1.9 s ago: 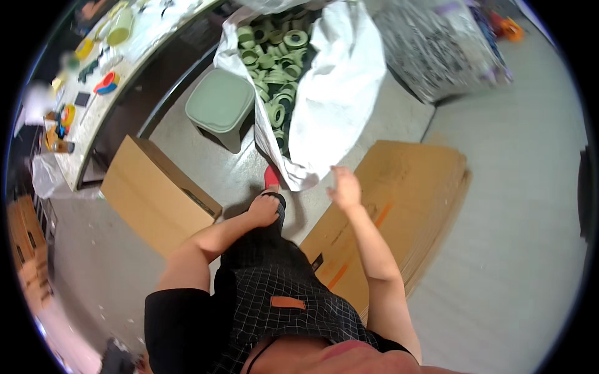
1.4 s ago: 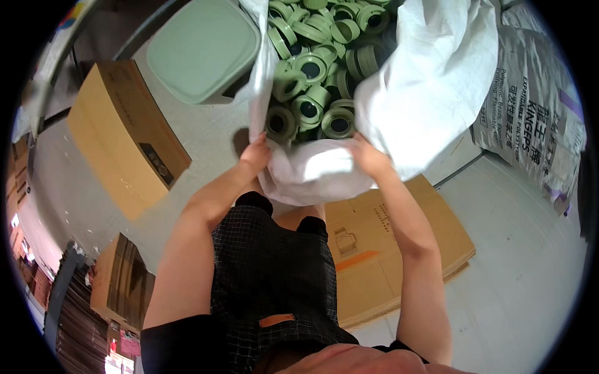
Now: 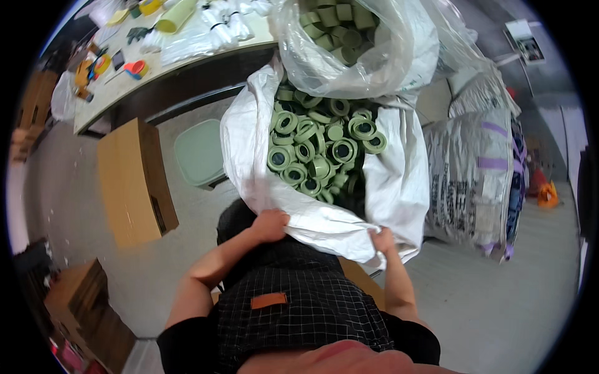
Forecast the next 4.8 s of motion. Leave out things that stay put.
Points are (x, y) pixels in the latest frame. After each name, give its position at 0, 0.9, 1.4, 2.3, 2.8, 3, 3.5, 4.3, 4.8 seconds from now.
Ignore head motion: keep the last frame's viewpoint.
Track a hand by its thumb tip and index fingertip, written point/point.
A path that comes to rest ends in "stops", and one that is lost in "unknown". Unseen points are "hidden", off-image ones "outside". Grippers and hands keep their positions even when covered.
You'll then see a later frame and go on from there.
white woven sack of green rings: (323, 164) (184, 134) stops
brown cardboard box: (363, 280) (363, 280) (270, 332) (187, 342) (73, 284) (62, 253) (64, 275) (39, 212) (30, 194)
left hand: (282, 229)/(282, 225) (236, 322)/(236, 325) (281, 336)/(282, 350) (224, 351)/(230, 354) (98, 312)/(94, 304) (84, 274)/(70, 262) (95, 305)/(86, 303) (46, 259)/(44, 263) (51, 243)/(47, 241)
right hand: (369, 230)/(374, 227) (271, 151)/(274, 150) (212, 255)/(210, 253) (189, 259)/(187, 253) (85, 274)/(82, 257) (70, 259)/(63, 227) (75, 271)/(63, 245) (38, 144)/(35, 140) (65, 157)/(59, 150)

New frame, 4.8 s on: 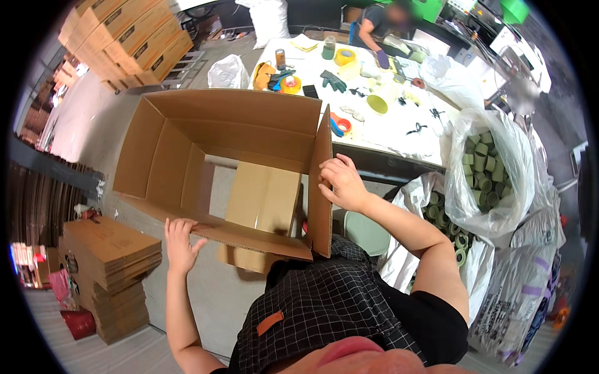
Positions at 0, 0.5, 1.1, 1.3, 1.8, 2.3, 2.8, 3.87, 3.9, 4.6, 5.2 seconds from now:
brown cardboard box: (229, 173) (236, 180) (243, 194) (250, 198) (239, 152) (263, 187) (260, 198) (210, 214) (210, 214) (236, 183) (261, 178)
red and blue tape dispenser: (340, 124) (340, 124) (340, 124) (340, 124) (340, 124) (337, 122) (352, 113) (194, 214) (192, 215) (265, 186) (339, 146)
left hand: (203, 235)/(195, 229) (261, 256)/(256, 256) (154, 230)/(126, 226) (223, 243)/(202, 231) (257, 214)/(248, 196) (259, 217)/(240, 195) (258, 227)/(236, 210) (162, 240)/(164, 243) (163, 242)/(166, 244) (162, 221)/(154, 231) (154, 224)/(151, 237)
right hand: (324, 184)/(322, 172) (331, 138)/(331, 119) (290, 221)/(281, 208) (291, 223)/(283, 212) (235, 116)/(232, 92) (336, 113)/(338, 116) (349, 113)/(349, 115) (193, 209)/(186, 202) (191, 211)/(183, 205) (278, 189)/(257, 178) (342, 153)/(339, 136)

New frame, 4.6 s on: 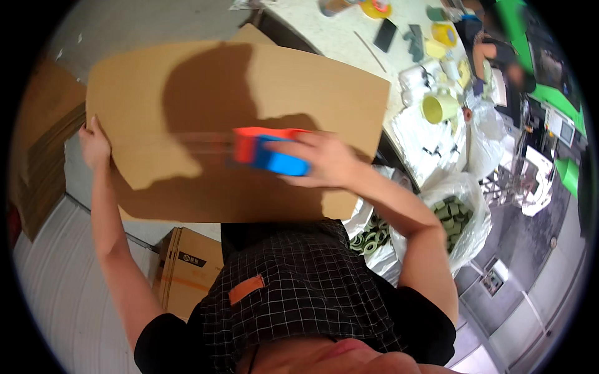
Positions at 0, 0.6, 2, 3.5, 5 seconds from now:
brown cardboard box: (234, 136) (244, 140) (202, 155) (227, 92) (227, 92)
red and blue tape dispenser: (271, 151) (367, 112) (374, 89) stops
left hand: (94, 116)/(83, 124) (84, 118)/(77, 132) (131, 254)/(131, 241) (152, 229)/(145, 228) (368, 157)/(365, 148)
right hand: (289, 174)/(271, 147) (364, 124)/(376, 105) (345, 284)/(344, 281) outside (407, 172)/(405, 171)

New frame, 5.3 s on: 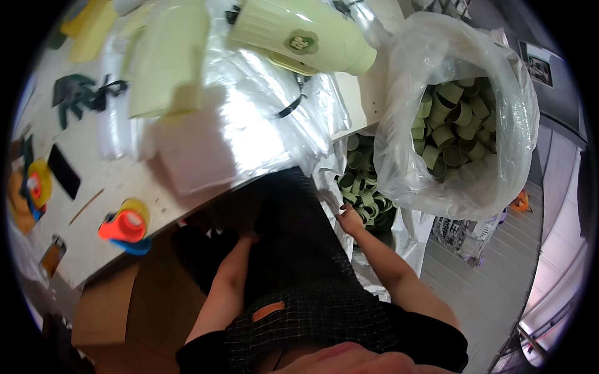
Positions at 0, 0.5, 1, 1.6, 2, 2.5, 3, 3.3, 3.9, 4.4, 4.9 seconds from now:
white woven sack of green rings: (370, 201) (368, 191) (376, 220) (370, 226) (356, 224) (382, 202) (359, 202) (345, 196) (355, 187) stops
brown cardboard box: (136, 313) (136, 313) (136, 313) (136, 313) (136, 313) (136, 313) (136, 313) (136, 313) (171, 324) (180, 325) (171, 326)
left hand: (263, 229)/(250, 220) (231, 192)/(228, 189) (321, 202)/(320, 197) (331, 237)/(337, 229) (323, 203)/(323, 198) (359, 124)/(360, 116) (325, 155)/(335, 149) (288, 192)/(294, 179) (208, 357)/(191, 356) (229, 331)/(213, 331) (190, 302)/(171, 317)
right hand: (336, 215)/(342, 207) (325, 139)/(345, 136) (343, 213)/(343, 206) (321, 258)/(334, 236) (312, 254)/(313, 251) (318, 161)/(314, 156) (304, 212)/(311, 197) (294, 223)/(294, 211) (300, 195)/(297, 188) (235, 254)/(222, 250) (234, 235)/(228, 225)

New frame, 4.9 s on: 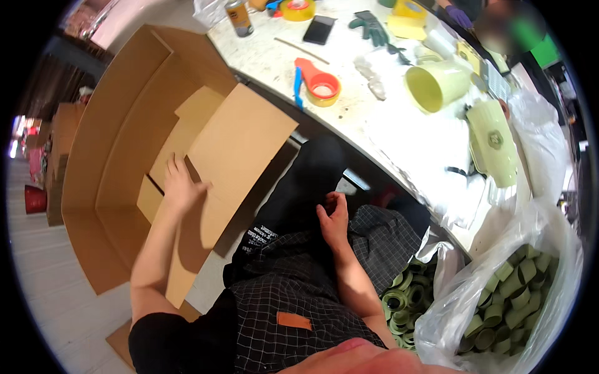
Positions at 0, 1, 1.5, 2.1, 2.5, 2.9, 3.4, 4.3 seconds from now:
brown cardboard box: (164, 159) (191, 139) stops
thin wooden stick: (301, 50) (301, 50) (311, 50) (155, 151) hidden hidden hidden hidden
pale green thermos shell with handle: (492, 140) (492, 140) (492, 140) (492, 140) (492, 140) (484, 170) (339, 209) (373, 242)
green thermos cap: hidden hidden hidden hidden hidden hidden (403, 264) (415, 285)
left hand: (205, 181)/(182, 155) (309, 87)/(305, 82) (333, 64)/(337, 62) (208, 149)/(213, 131) (292, 180)/(303, 161) (366, 182)/(375, 148) (325, 183)/(332, 176) (337, 189)/(342, 192)
right hand: (318, 206)/(327, 196) (308, 210)/(312, 206) (304, 205)/(307, 202) (315, 204)/(318, 199) (491, 196)/(498, 198) (490, 217)/(474, 216) (386, 268)/(392, 267) (419, 308)/(444, 269)

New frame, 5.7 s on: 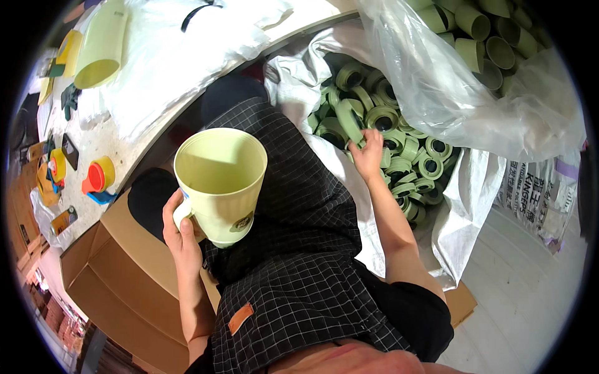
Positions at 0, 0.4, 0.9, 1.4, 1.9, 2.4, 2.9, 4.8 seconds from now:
pale green thermos shell with handle: (221, 187) (222, 197) (205, 231) (209, 224) (197, 233) (211, 202) (205, 198) (210, 191)
green threaded base ring: (349, 122) (299, 139) (230, 175) (240, 168) (217, 187) (237, 156) (236, 163) (223, 159)
clear plastic bag: hidden hidden hidden hidden hidden hidden (174, 76) (161, 87)
left hand: (183, 216)/(183, 195) (187, 235)/(181, 204) (205, 233)/(193, 208) (238, 228)/(208, 200) (210, 223)/(170, 203) (201, 223)/(191, 205) (171, 61)/(177, 64) (145, 86)/(151, 79)
right hand: (353, 142)/(361, 132) (309, 138)/(317, 114) (248, 234)/(215, 192) (237, 210)/(221, 168) (210, 230)/(194, 183) (209, 159)/(207, 118) (215, 177)/(195, 137) (211, 31)/(197, 12)

